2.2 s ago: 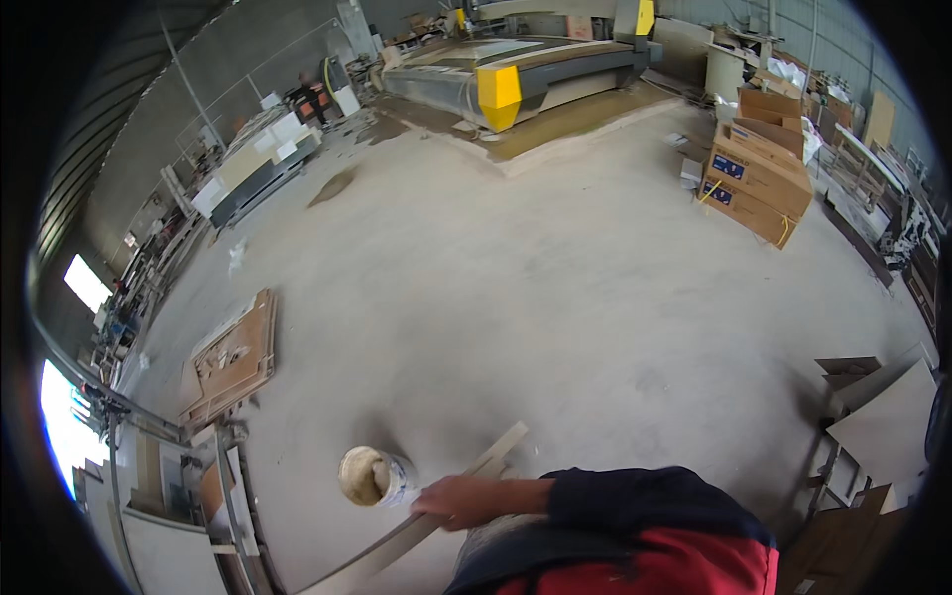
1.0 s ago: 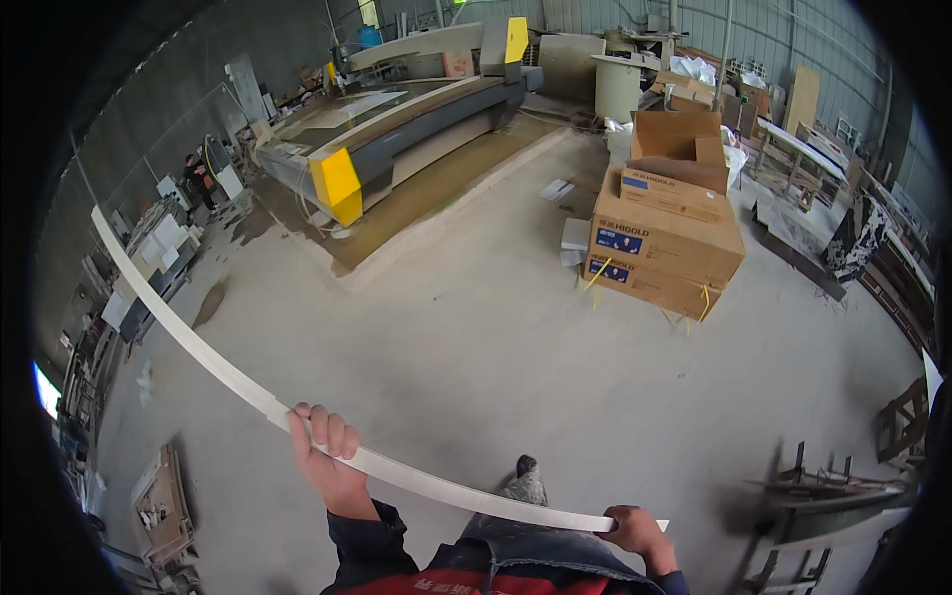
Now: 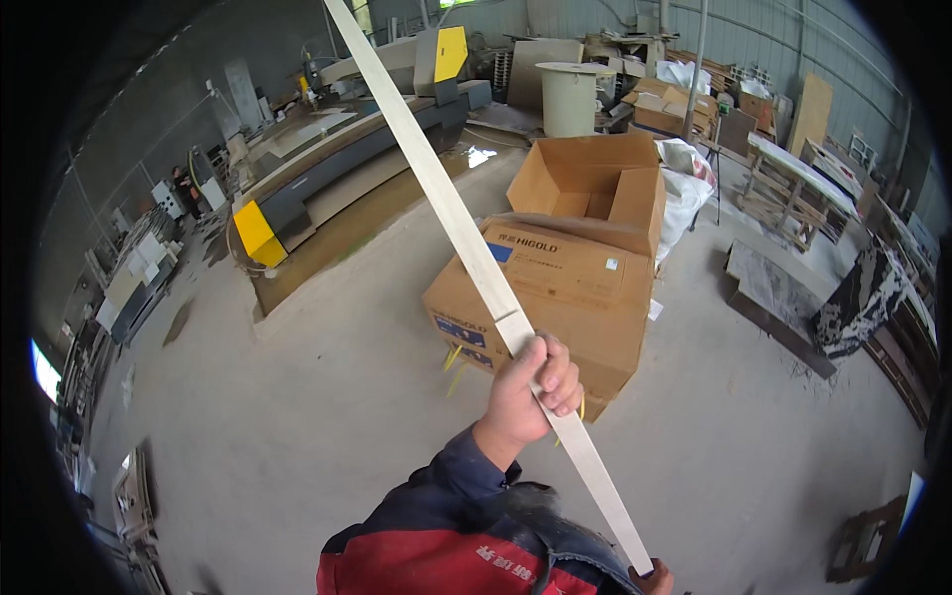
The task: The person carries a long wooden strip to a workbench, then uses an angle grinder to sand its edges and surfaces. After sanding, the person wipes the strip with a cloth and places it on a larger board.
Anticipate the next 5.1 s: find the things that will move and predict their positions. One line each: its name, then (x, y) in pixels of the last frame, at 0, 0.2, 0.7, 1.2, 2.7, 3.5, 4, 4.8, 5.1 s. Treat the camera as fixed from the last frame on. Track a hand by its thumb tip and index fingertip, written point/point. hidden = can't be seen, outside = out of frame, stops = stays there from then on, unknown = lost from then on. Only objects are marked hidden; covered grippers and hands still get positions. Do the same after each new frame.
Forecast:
long pale wooden strip: (498, 297) (585, 279) (784, 264) (907, 289) hidden hidden hidden hidden hidden
short pale wooden strip: (588, 461) (676, 424) (821, 377) (897, 384) hidden hidden hidden hidden hidden
left hand: (532, 341)/(552, 353) (659, 297)/(677, 308) (839, 272)/(846, 286) (920, 295)/(920, 302) unknown
right hand: (631, 569)/(645, 561) (706, 532)/(715, 525) (806, 493)/(811, 490) (863, 458)/(865, 454) unknown

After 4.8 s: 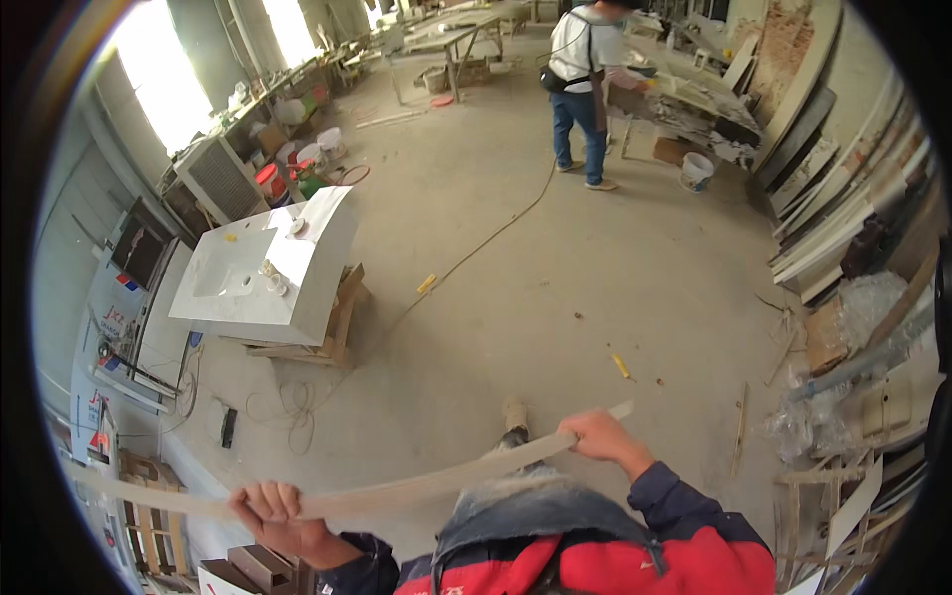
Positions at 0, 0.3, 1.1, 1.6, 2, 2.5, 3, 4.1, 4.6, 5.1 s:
long pale wooden strip: (253, 509) (296, 269) (391, 107) (410, 53) (416, 24) (446, 39) (459, 25) (460, 21) (474, 36) (490, 35)
short pale wooden strip: (439, 482) (430, 261) (453, 94) (459, 63) (457, 34) (473, 30) (485, 23) (497, 6) (489, 14) (480, 27)
left hand: (229, 502)/(241, 497) (283, 252)/(306, 230) (399, 87)/(398, 88) (411, 48)/(410, 48) (426, 17)/(423, 18) (458, 17)/(454, 19) (474, 10)/(469, 12) (446, 13)/(444, 12) (454, 19)/(451, 19) (482, 12)/(477, 13)
right hand: (564, 446)/(565, 437) (585, 318)/(581, 311) (546, 132)/(546, 136) (513, 90)/(517, 97) (503, 65)/(505, 68) (510, 63)/(511, 63) (508, 47)/(510, 51) (519, 13)/(524, 13) (506, 20)/(510, 20) (490, 29)/(489, 28)

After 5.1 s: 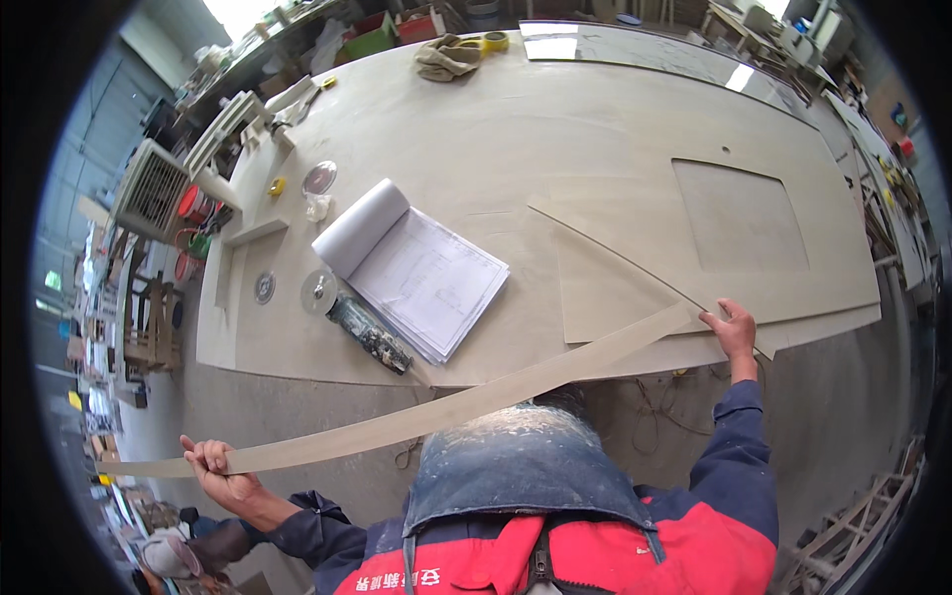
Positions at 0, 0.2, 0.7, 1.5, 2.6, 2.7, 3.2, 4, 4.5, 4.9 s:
long pale wooden strip: (342, 442) (341, 448) (324, 411) (331, 378) (330, 367) (333, 368) (364, 350) (350, 337) (333, 348) (358, 348)
short pale wooden strip: (654, 278) (644, 259) (656, 253) (625, 252) stops
teal angle grinder: (361, 327) (361, 327) (361, 327) (361, 327) (377, 362) (415, 410) (480, 515) (489, 498) (478, 497) (377, 512)
left hand: (186, 452)/(184, 431) (184, 470)/(182, 449) (180, 435)/(180, 432) (227, 352)/(234, 344) (203, 323)/(209, 320) (209, 322)/(216, 320) (253, 319)/(265, 320) (278, 327)/(285, 334) (280, 343)/(285, 356) (302, 353)/(304, 343)
right hand: (702, 316)/(719, 303) (699, 300)/(714, 287) (692, 282)/(704, 268) (711, 353)/(694, 332) (403, 400)/(424, 388) (423, 438)/(453, 430) (473, 513)/(484, 519) (479, 500)/(494, 500) (472, 504)/(490, 504) (375, 515)/(395, 516)

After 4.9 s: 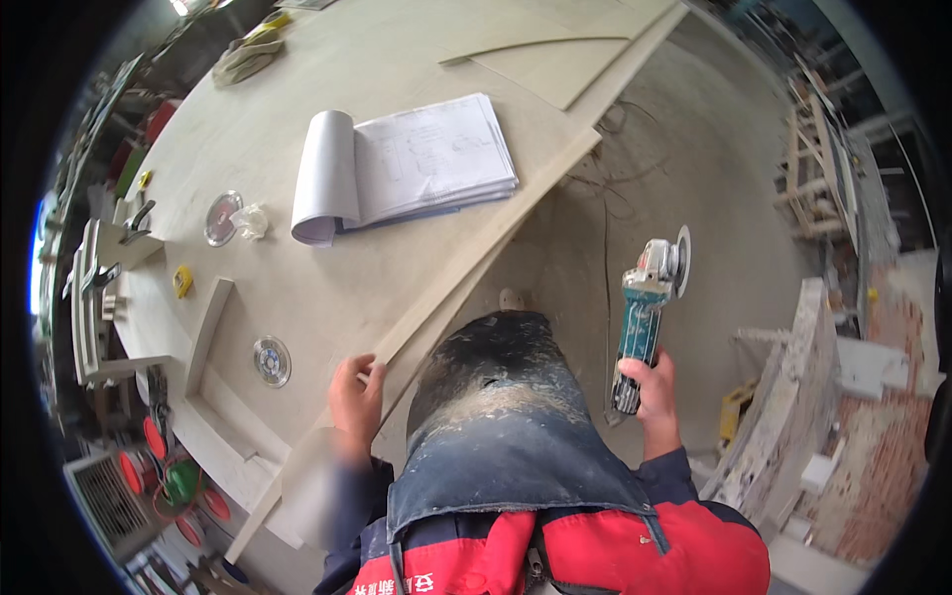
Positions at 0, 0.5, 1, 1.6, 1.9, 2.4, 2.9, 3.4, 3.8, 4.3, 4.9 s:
long pale wooden strip: (402, 330) (350, 375) (350, 375) (350, 375) (350, 375) (323, 353) (288, 419) (256, 466) (264, 488) (260, 507) (253, 518)
teal angle grinder: (643, 320) (604, 506) outside outside outside outside outside outside (233, 573) (188, 534) (191, 527)
left hand: (380, 367)/(371, 359) (559, 544)/(572, 476) outside/(486, 585) outside (258, 545)/(232, 522) (243, 496)/(240, 484) (248, 495)/(250, 493) (227, 481)/(233, 468) (231, 508)/(250, 521) (238, 528)/(251, 533) (237, 535)/(252, 540)
right hand: (623, 364)/(628, 348) (576, 522)/(594, 496) outside/(461, 562) outside/(362, 588) outside/(390, 591) outside outside outside (252, 594)/(255, 576) (204, 552)/(218, 543) (205, 546)/(222, 535)

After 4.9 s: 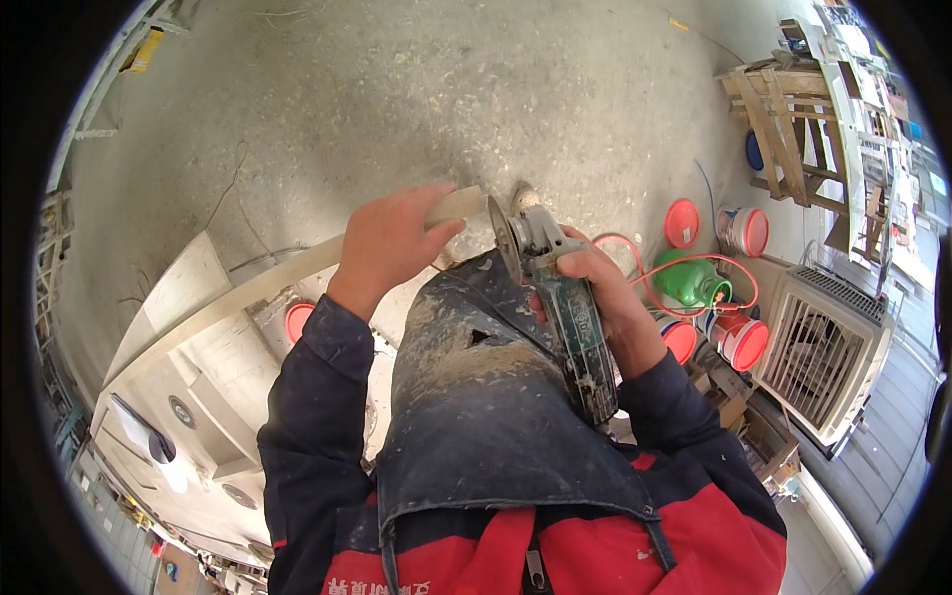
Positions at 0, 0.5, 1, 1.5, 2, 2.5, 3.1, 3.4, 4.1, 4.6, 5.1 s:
long pale wooden strip: (208, 315) (209, 314) (211, 312) (210, 313) (211, 312) (214, 310) (211, 310) (211, 308) (204, 313) (185, 328) (193, 335)
teal angle grinder: (568, 309) (567, 308) (566, 309) (564, 305) (562, 302) (559, 304) (544, 294) (541, 300) (539, 302) (624, 140) outside
left hand: (459, 225)/(448, 191) (458, 224)/(450, 191) (460, 225)/(452, 193) (460, 225)/(453, 191) (461, 225)/(456, 192) (461, 226)/(456, 192) (454, 228)/(453, 188) (446, 228)/(445, 187) (448, 238)/(443, 197) (481, 241)/(455, 204) (501, 197)/(440, 201)
right hand: (564, 259)/(537, 232) (561, 255)/(538, 227) (561, 254)/(537, 226) (559, 254)/(536, 225) (555, 248)/(532, 225) (548, 252)/(531, 233) (529, 233)/(516, 217) (528, 253)/(515, 234) (518, 255)/(507, 239) (607, 86)/(583, 116) outside

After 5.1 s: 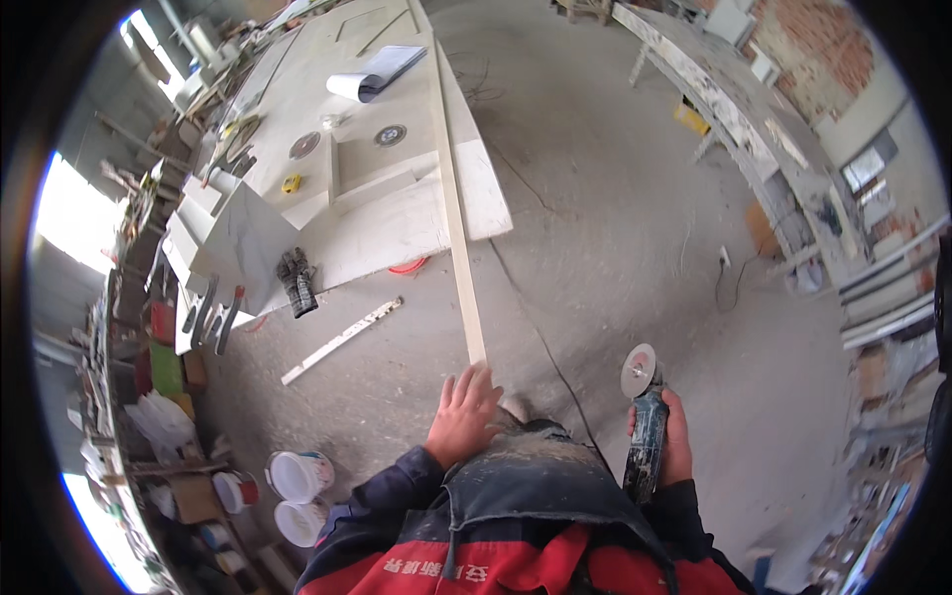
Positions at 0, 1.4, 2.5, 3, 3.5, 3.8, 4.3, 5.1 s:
long pale wooden strip: (451, 201) (467, 243) (465, 241) (465, 236) (458, 247) (459, 250) (459, 245) (464, 214)
teal angle grinder: (647, 428) (543, 315) (524, 236) (514, 138) (530, 317) (534, 338) (527, 308) (508, 138)
left hand: (496, 431)/(497, 392) (512, 371)/(497, 368) (515, 379)/(500, 376) (514, 381)/(499, 377) (512, 373)/(501, 367) (514, 375)/(500, 365) (518, 375)/(503, 367) (518, 403)/(513, 397)
right hand: (669, 391)/(641, 402) (563, 330)/(514, 305) (533, 255)/(495, 227) (486, 146)/(479, 121) (555, 327)/(499, 309) (561, 344)/(504, 328) (550, 317)/(500, 298) (484, 151)/(469, 122)

